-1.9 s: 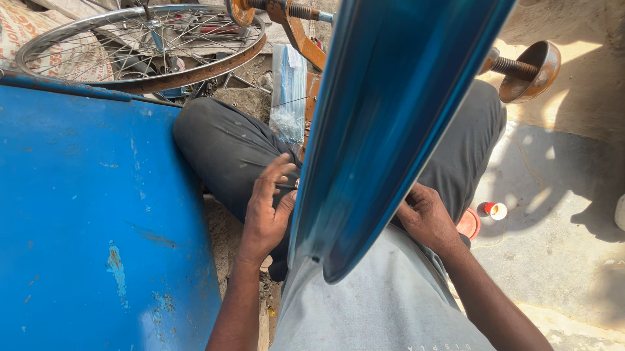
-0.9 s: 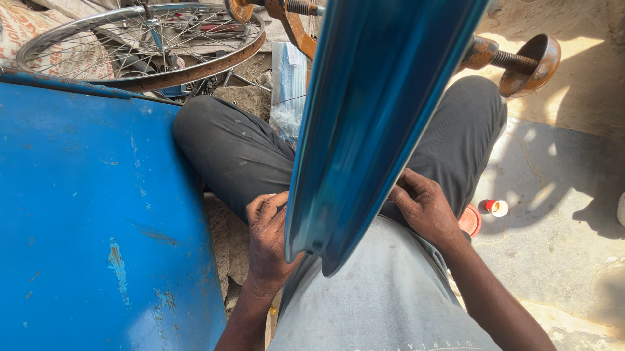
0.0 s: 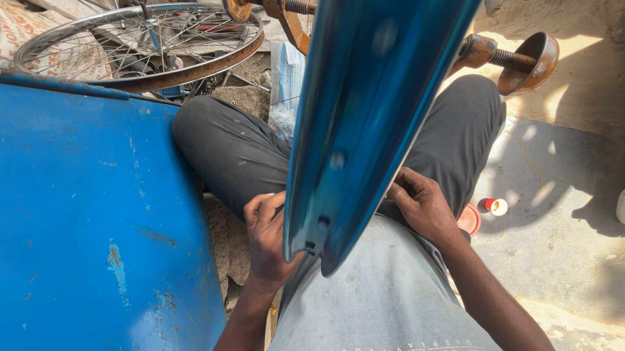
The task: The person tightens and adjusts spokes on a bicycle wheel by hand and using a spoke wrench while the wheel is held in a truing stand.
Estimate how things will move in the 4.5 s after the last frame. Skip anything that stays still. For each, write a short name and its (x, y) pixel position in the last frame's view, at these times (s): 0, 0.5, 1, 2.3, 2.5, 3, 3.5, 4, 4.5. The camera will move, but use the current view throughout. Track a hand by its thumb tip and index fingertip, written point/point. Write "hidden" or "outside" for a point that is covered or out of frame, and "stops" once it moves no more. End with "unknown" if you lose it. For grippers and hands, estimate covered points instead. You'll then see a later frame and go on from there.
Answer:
blue-rimmed bicycle wheel: (367, 117) (347, 118) (343, 111) (365, 108) (359, 107) (353, 113) (360, 119) stops
round metal spoke wrench: hidden (379, 177) hidden hidden (386, 145) hidden hidden hidden hidden
left hand: (316, 221)/(311, 216) (324, 257)/(306, 241) (313, 176)/(336, 161) (344, 183)/(339, 154) (346, 182)/(339, 151) (331, 167)/(336, 140) (349, 198)/(347, 151) (345, 200)/(346, 151) (346, 195)/(346, 152)
right hand: (390, 187)/(384, 178) (381, 180)/(376, 170) (350, 166)/(346, 156) (353, 173)/(354, 157) (356, 172)/(357, 162) (345, 185)/(342, 183) (353, 198)/(343, 204) (348, 199)/(342, 198) (352, 205)/(342, 206)

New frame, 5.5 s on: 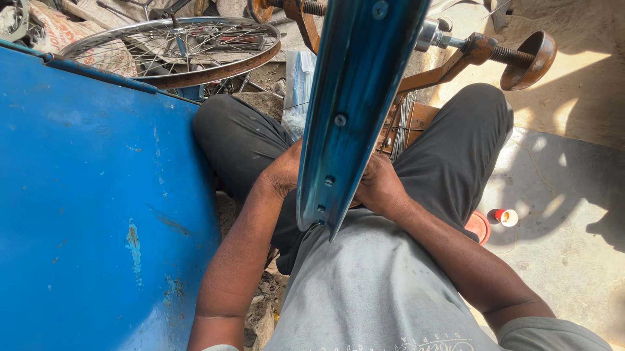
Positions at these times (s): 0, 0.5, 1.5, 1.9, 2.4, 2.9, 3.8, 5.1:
blue-rimmed bicycle wheel: (352, 107) (340, 109) (349, 109) (356, 111) (357, 111) (344, 110) (342, 106) (338, 104)
round metal spoke wrench: hidden (387, 171) hidden hidden hidden (374, 158) (401, 147) (406, 155)
left hand: (341, 175)/(337, 125) (336, 145)/(337, 133) (346, 188)/(338, 159) (349, 180)/(340, 149) (350, 176)/(343, 150) (338, 175)/(335, 153) (291, 171)/(311, 160) (322, 211)/(318, 209)
right hand: (337, 178)/(337, 176) (350, 181)/(351, 167) (348, 176)/(340, 174) (350, 178)/(342, 180) (347, 182)/(341, 191) (339, 178)/(340, 180) (410, 156)/(400, 135) (414, 154)/(408, 144)

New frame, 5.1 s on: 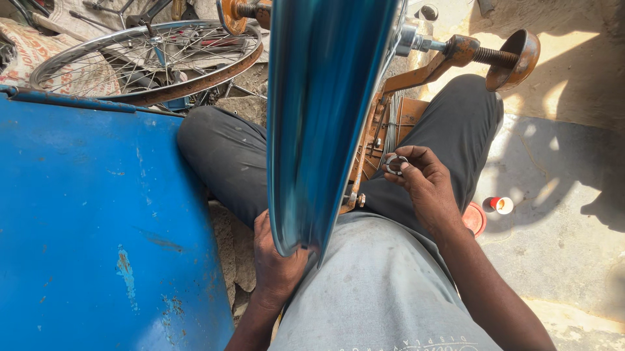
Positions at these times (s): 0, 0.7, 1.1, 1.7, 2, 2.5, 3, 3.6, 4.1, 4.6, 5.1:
blue-rimmed bicycle wheel: (320, 117) (322, 113) (325, 114) (332, 115) (333, 114) (330, 115) (326, 122) (328, 118) (329, 115) (322, 119) (337, 121)
round metal spoke wrench: (396, 165) (393, 169) (393, 168) (391, 169) (391, 168) (388, 168) (358, 175) (375, 155) (372, 152) (338, 203) (367, 188)
left hand: (312, 230)/(307, 229) (310, 229)/(309, 226) (309, 226)/(307, 221) (309, 226)/(307, 222) (307, 226)/(307, 224) (310, 233)/(300, 224) (315, 256)/(297, 235) (321, 191)/(326, 172) (324, 191)/(326, 170) (312, 187)/(323, 151) (333, 190)/(333, 156)
right hand: (405, 163)/(397, 153) (400, 165)/(393, 157) (400, 165)/(392, 157) (398, 166)/(391, 158) (398, 166)/(391, 158) (395, 167)/(389, 157) (363, 173)/(355, 160) (338, 179)/(329, 170) (336, 174)/(339, 173) (338, 197)/(331, 194) (333, 220)/(327, 207)

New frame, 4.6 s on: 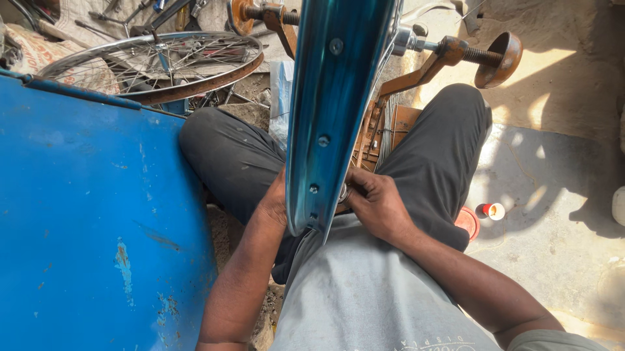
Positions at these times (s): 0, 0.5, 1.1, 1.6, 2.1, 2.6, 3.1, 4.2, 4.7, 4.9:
blue-rimmed bicycle wheel: (331, 111) (344, 113) (347, 110) (348, 110) (354, 110) (352, 110) (343, 110) (335, 113) (331, 110) (329, 110)
round metal spoke wrench: (343, 192) (372, 177) (370, 162) (388, 183) (383, 177) (377, 172) (372, 168) (403, 162) (396, 170) (396, 172)
left hand: (320, 174)/(330, 142) (339, 178)/(339, 148) (339, 176)/(334, 142) (338, 176)/(333, 137) (347, 179)/(340, 143) (346, 184)/(338, 159) (342, 188)/(329, 156) (286, 171)/(315, 146) (280, 161)/(284, 145) (300, 192)/(298, 175)
right hand: (344, 186)/(336, 184) (339, 206)/(333, 195) (342, 189)/(338, 176) (352, 192)/(349, 179) (336, 192)/(338, 181) (344, 188)/(338, 194) (331, 187)/(340, 181) (410, 162)/(409, 145) (403, 165)/(396, 158) (401, 167)/(396, 161)

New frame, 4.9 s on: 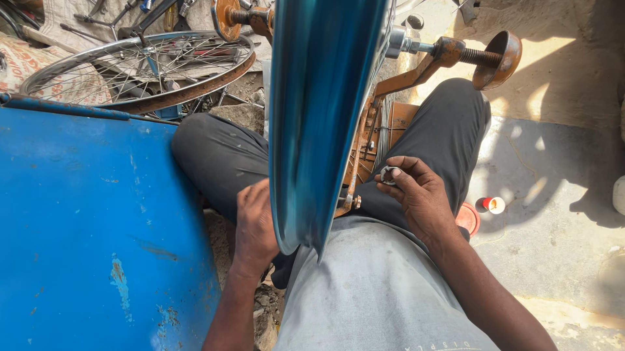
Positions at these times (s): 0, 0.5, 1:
blue-rimmed bicycle wheel: (316, 117) (329, 120) (329, 121)
left hand: (291, 204)/(288, 186) (305, 222)/(307, 222) (305, 219)/(307, 222)

